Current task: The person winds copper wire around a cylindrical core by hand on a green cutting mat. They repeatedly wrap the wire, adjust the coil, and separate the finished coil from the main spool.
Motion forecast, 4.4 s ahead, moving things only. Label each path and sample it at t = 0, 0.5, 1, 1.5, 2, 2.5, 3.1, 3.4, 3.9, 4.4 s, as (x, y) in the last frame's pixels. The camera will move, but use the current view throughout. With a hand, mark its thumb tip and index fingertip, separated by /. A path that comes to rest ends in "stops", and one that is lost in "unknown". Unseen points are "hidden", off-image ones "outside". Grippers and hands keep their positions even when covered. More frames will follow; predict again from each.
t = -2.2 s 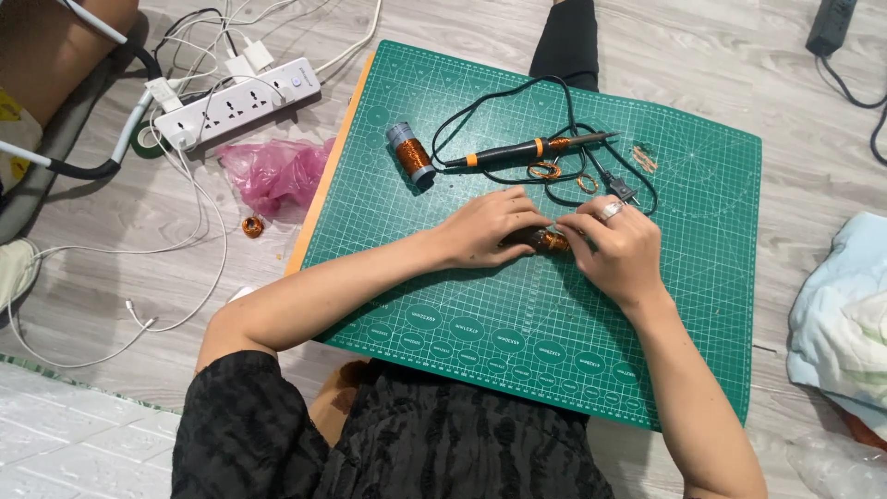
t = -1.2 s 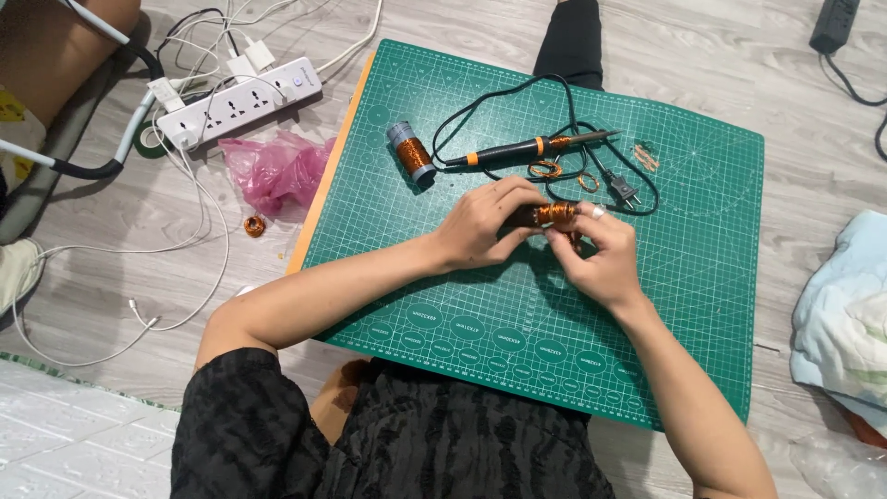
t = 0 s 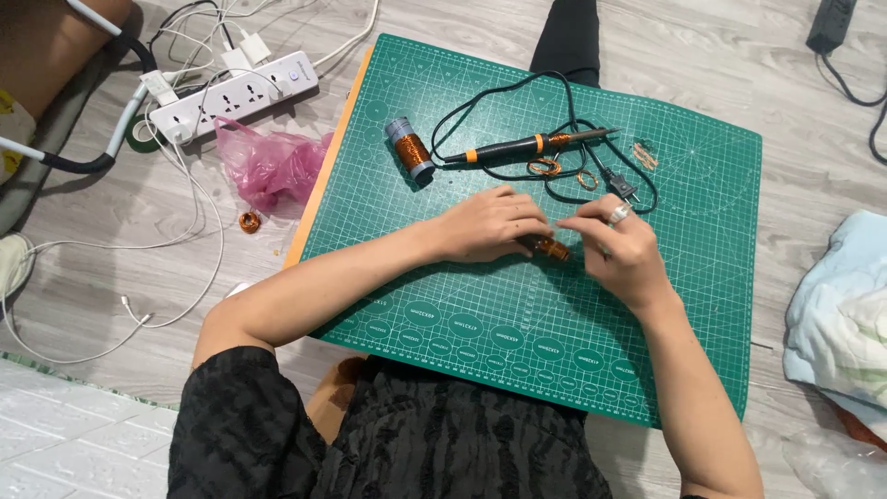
dark cylindrical core with copper winding: (536, 243) (545, 263) (544, 233) (532, 196) (537, 218) (538, 234) (544, 237) (548, 247) (546, 250) (537, 204)
small copper wire coil: hidden hidden hidden hidden hidden hidden hidden hidden (592, 231) (571, 236)
left hand: (535, 254)/(549, 232) (543, 275)/(555, 254) (547, 245)/(561, 219) (541, 211)/(544, 178) (532, 229)/(547, 206) (535, 237)/(548, 218) (541, 242)/(555, 220) (542, 250)/(556, 230) (544, 256)/(562, 232) (539, 215)/(550, 186)
right hand: (586, 215)/(564, 224) (577, 216)/(547, 212) (558, 210)/(548, 203) (555, 215)/(548, 213) (541, 226)/(547, 226) (551, 220)/(555, 218) (565, 223)/(564, 224) (571, 225)/(570, 225) (566, 228)/(570, 228) (546, 226)/(550, 230)

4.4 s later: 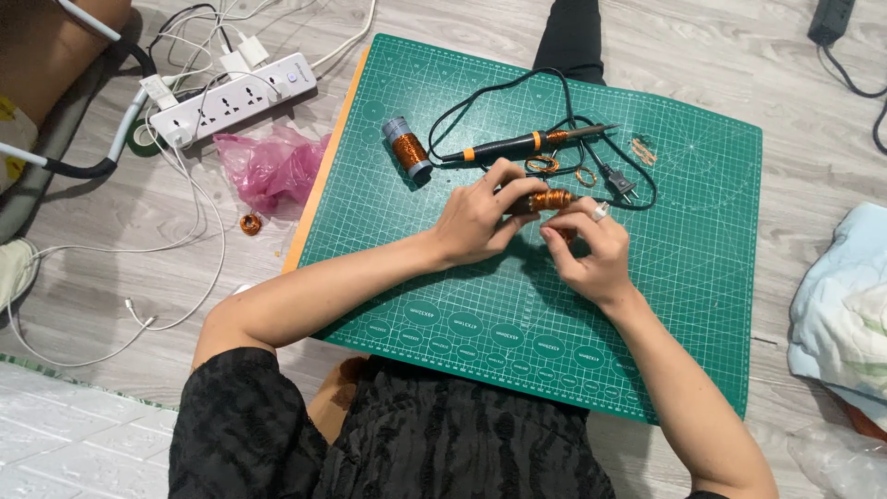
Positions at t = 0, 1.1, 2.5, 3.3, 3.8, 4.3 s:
dark cylindrical core with copper winding: (534, 202) (535, 212) (543, 245) (545, 240) (532, 201) (536, 229)
small copper wire coil: (568, 234) (583, 249) hidden hidden hidden hidden
left hand: (537, 214)/(546, 184) (527, 218)/(543, 202) (542, 244)/(554, 232) (545, 244)/(561, 218) (535, 211)/(545, 185) (536, 238)/(559, 203)
right hand: (543, 225)/(547, 228) (573, 247)/(551, 250) (593, 213)/(563, 212) (567, 215)/(556, 210) (550, 223)/(547, 227) (556, 218)/(558, 223)

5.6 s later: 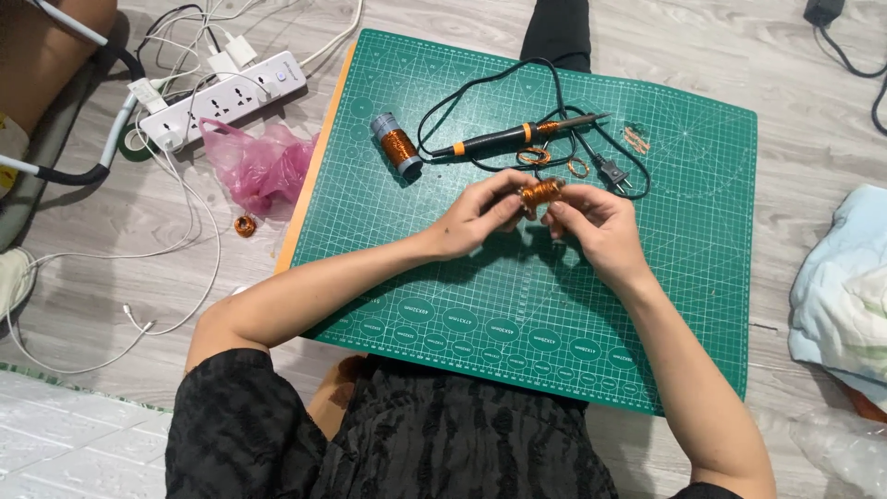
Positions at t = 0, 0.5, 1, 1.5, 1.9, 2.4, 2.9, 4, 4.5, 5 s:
dark cylindrical core with copper winding: (525, 198) (520, 186) (523, 189) (522, 190) (529, 198) (531, 205) (536, 220) (531, 222) (528, 217) (524, 207)
left hand: (515, 194)/(542, 183) (505, 174)/(534, 169) (510, 176)/(535, 174) (514, 173)/(541, 169) (520, 185)/(544, 184) (526, 195)/(545, 192) (529, 216)/(545, 215) (525, 212)/(549, 214) (524, 205)/(547, 210) (518, 192)/(542, 195)
right hand: (557, 206)/(552, 193) (565, 200)/(556, 186) (545, 207)/(548, 192) (547, 205)/(551, 199) (552, 202)/(556, 194) (558, 208)/(553, 198) (557, 222)/(547, 198) (543, 243)/(533, 225) (536, 226)/(546, 215) (565, 200)/(564, 186)

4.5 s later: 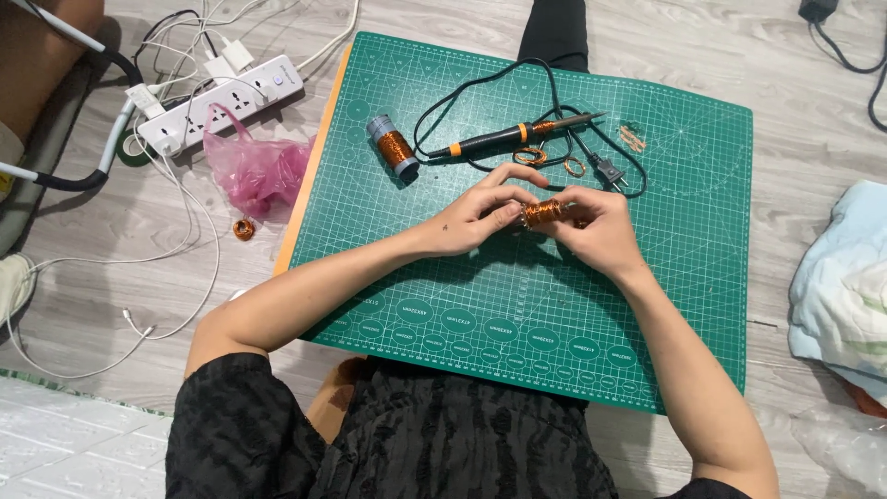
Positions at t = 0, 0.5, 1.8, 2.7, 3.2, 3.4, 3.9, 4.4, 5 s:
dark cylindrical core with copper winding: (525, 216) (522, 206) (504, 172) (500, 163) (485, 150) (480, 144) (468, 134) (460, 127) (436, 108)
small copper wire coil: hidden hidden (580, 256) (579, 226) (589, 229) (604, 219) (617, 180) (619, 214) (652, 194)
left hand: (520, 204)/(544, 209) (515, 192)/(539, 195) (490, 154)/(515, 149) (485, 150)/(508, 142) (467, 136)/(492, 126) (462, 131)/(487, 121) (447, 121)/(474, 111) (448, 117)/(468, 103) (421, 102)/(439, 84)
right hand: (534, 225)/(543, 215) (562, 199)/(561, 185) (547, 219)/(557, 202) (614, 169)/(603, 161) (600, 168)/(600, 158) (633, 160)/(631, 151) (608, 187)/(612, 170) (649, 158)/(664, 151) (721, 156)/(732, 133)

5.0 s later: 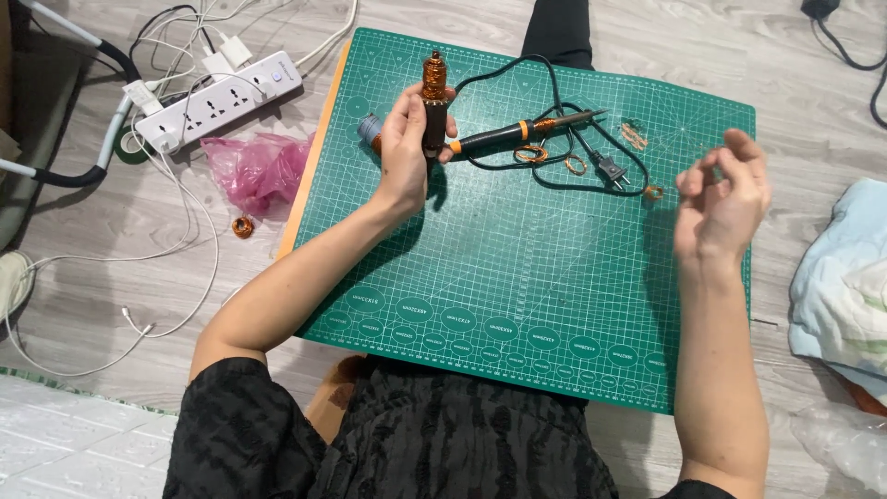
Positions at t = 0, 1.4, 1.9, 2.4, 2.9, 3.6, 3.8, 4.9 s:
dark cylindrical core with copper winding: (435, 104) (506, 188) (512, 202) (521, 228) (531, 237) (524, 204) (529, 221) (519, 207)
small copper wire coil: (653, 191) (670, 198) (670, 198) (670, 198) (670, 198) (670, 198) (683, 187) (632, 179)
left hand: (419, 97)/(438, 79) (511, 195)/(523, 178) (517, 213)/(524, 185) (524, 234)/(528, 219) (529, 240)/(547, 219) (524, 211)/(538, 185) (530, 230)/(546, 198) (521, 214)/(529, 190)
right hand: (723, 154)/(734, 130) (548, 215)/(535, 206) (547, 229)/(530, 221) (558, 222)/(535, 218) (548, 224)/(546, 221) (542, 220)/(539, 222) (556, 205)/(553, 213) (553, 201)/(551, 206)

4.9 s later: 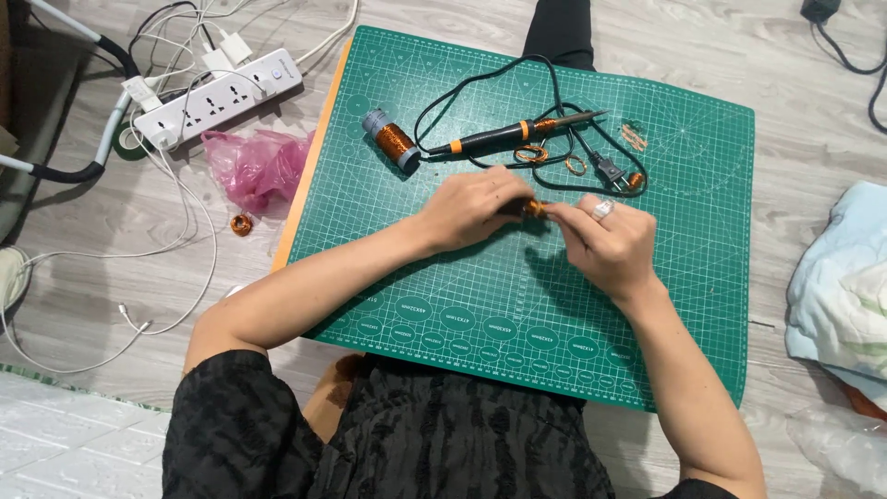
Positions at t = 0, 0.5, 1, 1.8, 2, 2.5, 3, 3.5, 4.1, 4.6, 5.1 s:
dark cylindrical core with copper winding: (521, 208) (533, 216) (522, 196) (531, 211) (517, 188) (527, 214) (534, 229) (538, 233) (541, 238) (544, 248) (523, 204)
left hand: (523, 214)/(531, 191) (531, 223)/(543, 200) (521, 203)/(530, 181) (528, 221)/(542, 194) (521, 198)/(529, 172) (523, 222)/(536, 200) (529, 236)/(546, 216) (533, 234)/(545, 227) (534, 239)/(546, 232) (531, 246)/(546, 243) (526, 211)/(536, 188)
right hand: (556, 202)/(553, 207) (558, 199)/(554, 197) (545, 216)/(538, 214) (560, 200)/(559, 202) (544, 216)/(540, 220) (544, 217)/(546, 217) (559, 205)/(558, 202) (569, 199)/(563, 199) (575, 185)/(566, 187) (618, 167)/(586, 163) (581, 188)/(553, 186)

